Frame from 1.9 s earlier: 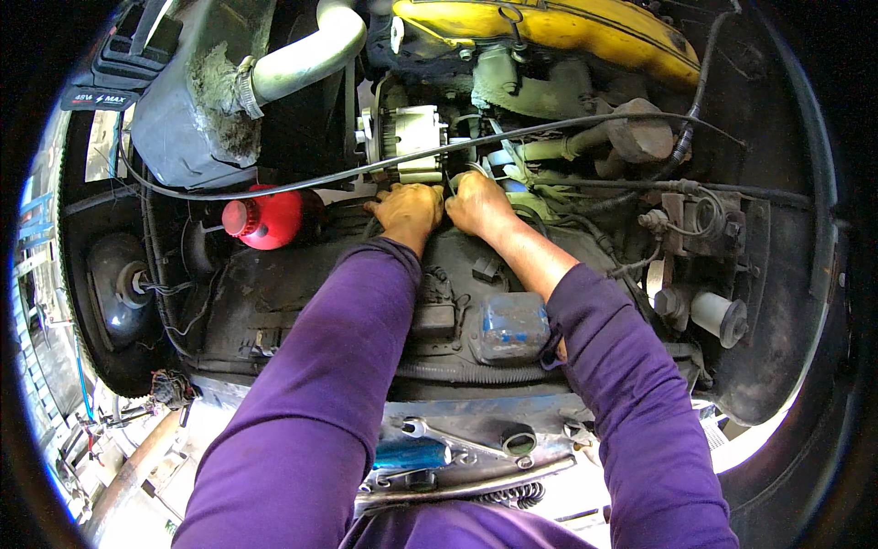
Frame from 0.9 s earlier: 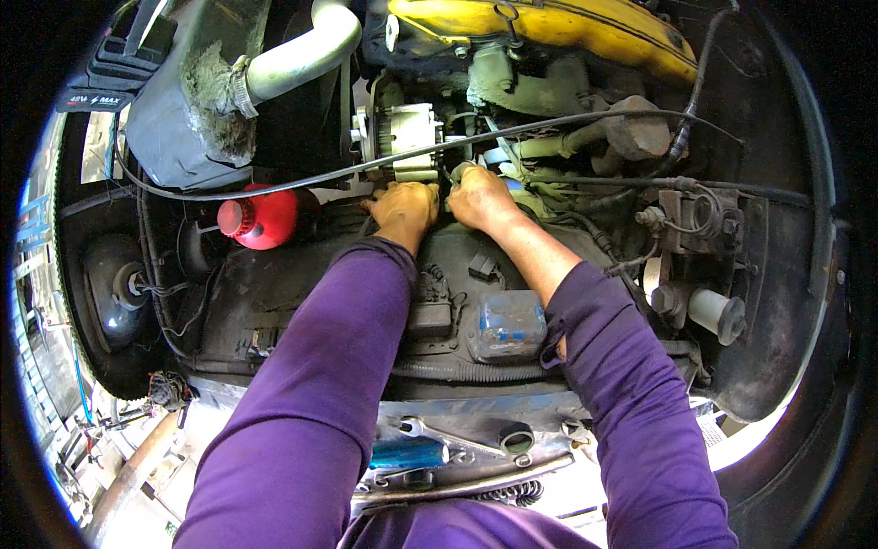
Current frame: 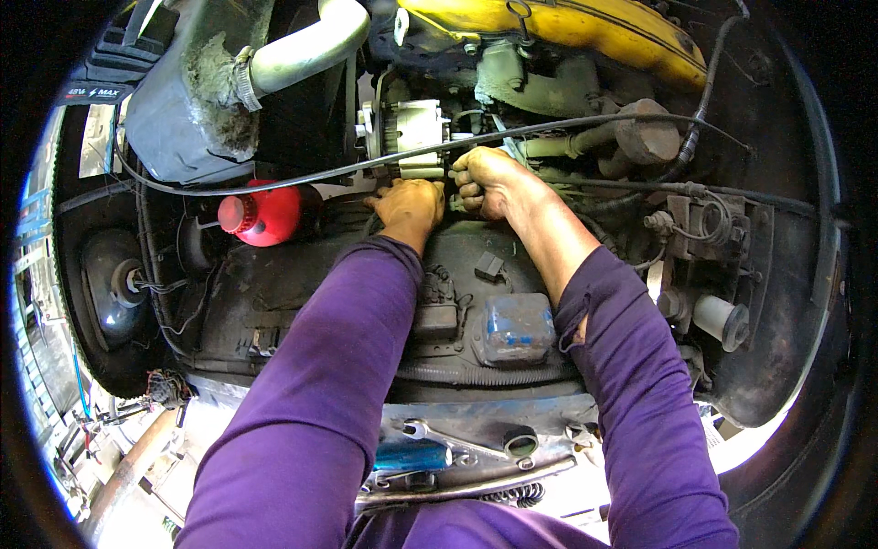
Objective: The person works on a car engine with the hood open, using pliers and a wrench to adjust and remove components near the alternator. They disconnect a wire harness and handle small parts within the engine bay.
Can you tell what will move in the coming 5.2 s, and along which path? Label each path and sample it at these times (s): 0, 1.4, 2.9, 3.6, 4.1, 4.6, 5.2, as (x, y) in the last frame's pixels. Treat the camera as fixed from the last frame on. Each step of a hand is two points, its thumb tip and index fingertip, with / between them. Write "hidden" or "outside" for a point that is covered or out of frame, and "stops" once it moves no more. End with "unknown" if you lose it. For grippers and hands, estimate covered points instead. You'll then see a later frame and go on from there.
right hand: (453, 164)/(453, 167) (447, 172)/(454, 175) (475, 193)/(478, 190) (450, 198)/(453, 197) (442, 184)/(439, 191) (446, 173)/(443, 182) (471, 195)/(481, 191)

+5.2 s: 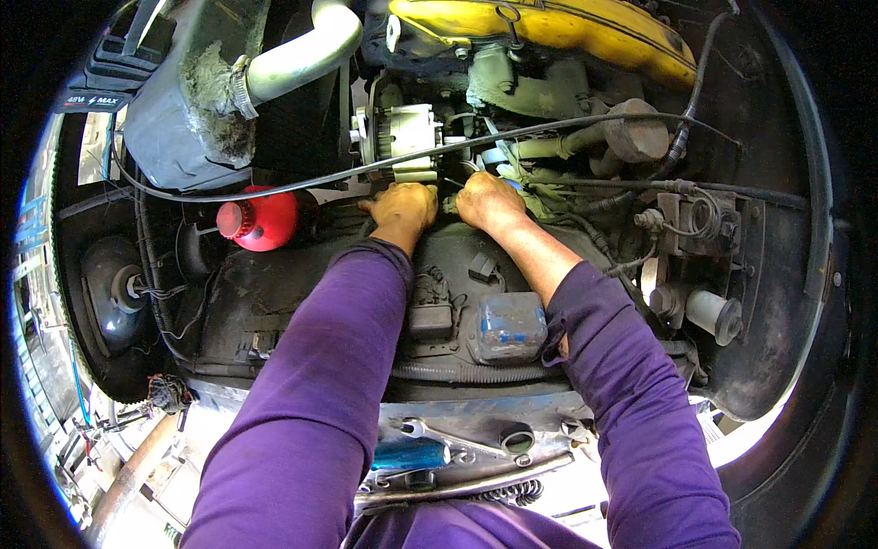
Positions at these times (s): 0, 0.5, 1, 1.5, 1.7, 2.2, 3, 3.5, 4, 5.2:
small steel wrench: (469, 167) (466, 167) (468, 170) (471, 169) (470, 168) (472, 168) (539, 186) hidden hidden hidden
left hand: (429, 190)/(410, 188) (428, 193)/(413, 190) (429, 192)/(411, 191) (427, 197)/(410, 192) (425, 198)/(408, 192) (432, 192)/(410, 193) (417, 232)/(402, 226) (406, 208)/(386, 187) (389, 233)/(374, 224) (387, 227)/(382, 181)
right hand: (465, 197)/(474, 193) (464, 203)/(468, 185) (456, 205)/(460, 192) (448, 208)/(450, 212) (454, 209)/(451, 209) (448, 207)/(448, 207) (574, 220)/(574, 213) (441, 501)/(434, 482) (487, 184)/(483, 179) (474, 174)/(476, 172)

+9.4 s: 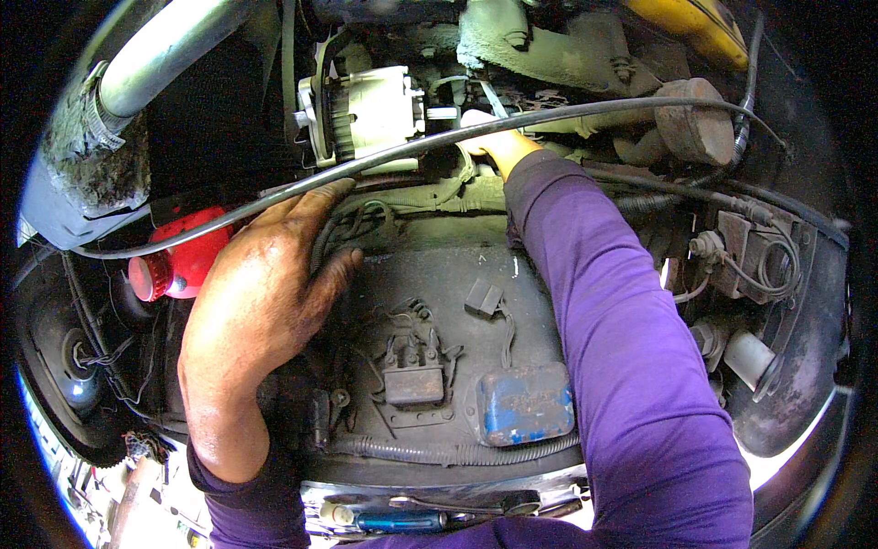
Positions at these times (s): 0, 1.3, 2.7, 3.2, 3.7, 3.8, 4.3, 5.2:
grimy wire harness lead: (462, 176) (462, 176) (462, 180) (457, 169) (476, 157) (469, 151) (497, 148) (513, 144)
left hand: (341, 255)/(336, 179) (336, 259)/(337, 182) (387, 246)/(367, 192) (400, 228)/(389, 193) (457, 164)/(466, 160) (457, 152)/(471, 146) (489, 127)/(482, 126) (499, 123)/(496, 118)
right hand: (458, 142)/(455, 139) (451, 138)/(449, 137) (474, 205)/(478, 180) (474, 163)/(479, 148) (484, 148)/(484, 138) (484, 147)/(485, 137) (525, 148)/(525, 127) (604, 486)/(632, 463)

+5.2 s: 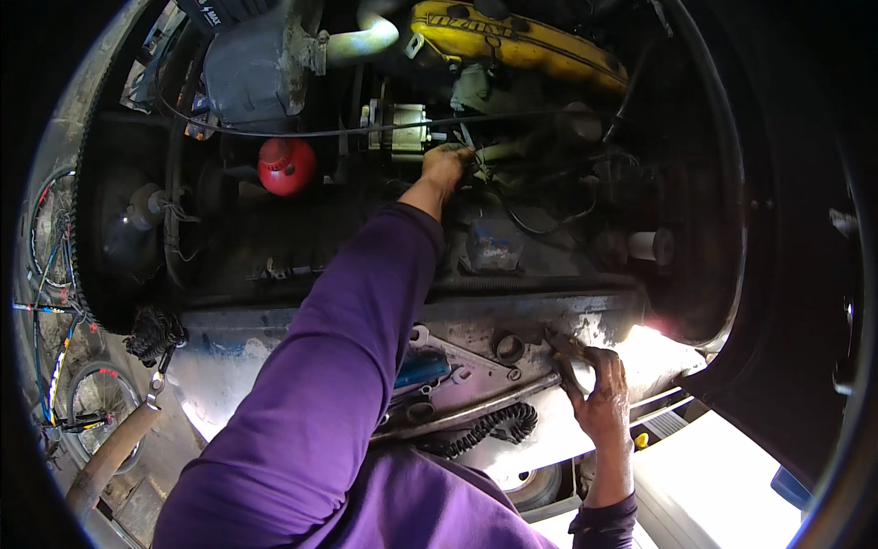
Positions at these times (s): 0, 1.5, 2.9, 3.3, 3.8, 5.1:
pliers with dark and yellow handles: (568, 357) (481, 162) (486, 173) (483, 170) stops
grimy wire harness lead: (477, 163) (460, 159) (460, 170) (460, 166) stops
left hand: (470, 147)/(467, 146) (459, 151)/(461, 153) (452, 165)/(461, 167) (458, 159)/(459, 156) stops
right hand: (575, 385)/(590, 350) (488, 177)/(494, 163) (497, 191)/(506, 182) (496, 190)/(502, 182) (496, 187)/(501, 180) (492, 183)/(494, 168)

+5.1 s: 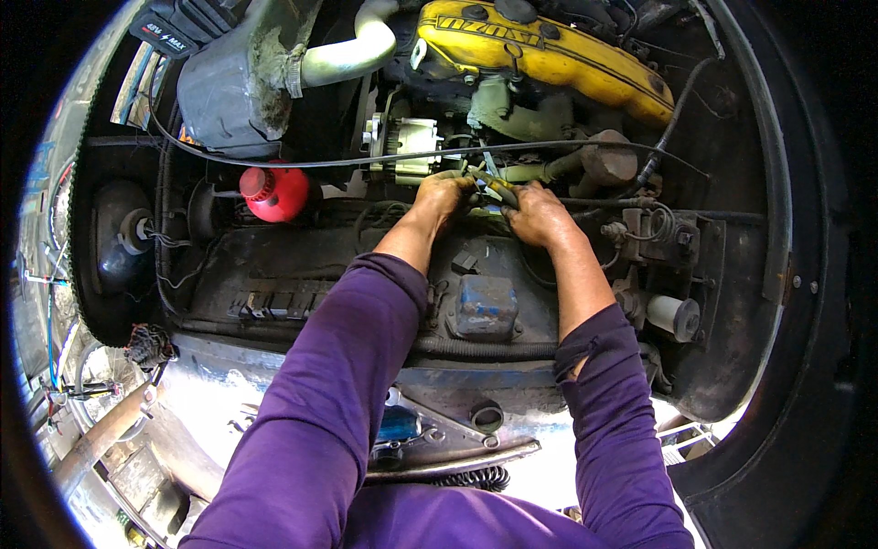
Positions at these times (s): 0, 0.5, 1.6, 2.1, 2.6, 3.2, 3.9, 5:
pliers with dark and yellow handles: (498, 189) (496, 192) (496, 195) (498, 192) (499, 195) (490, 194) (508, 192) (540, 456)
grimy wire harness lead: (473, 185) (470, 184) (469, 193) (472, 188) (473, 190) (470, 187) (474, 194) (410, 321)
left hand: (471, 176)/(473, 174) (469, 177)/(469, 176) (438, 208)/(443, 204) (462, 176)/(470, 176) (469, 182)/(471, 181) (461, 190)/(467, 185) (447, 206)/(450, 201) (292, 451)/(281, 437)
right hand: (508, 213)/(513, 194) (500, 211)/(511, 197) (507, 217)/(515, 207) (513, 218)/(517, 201) (518, 219)/(514, 198) (495, 208)/(507, 201) (514, 215)/(522, 208) (524, 479)/(534, 460)

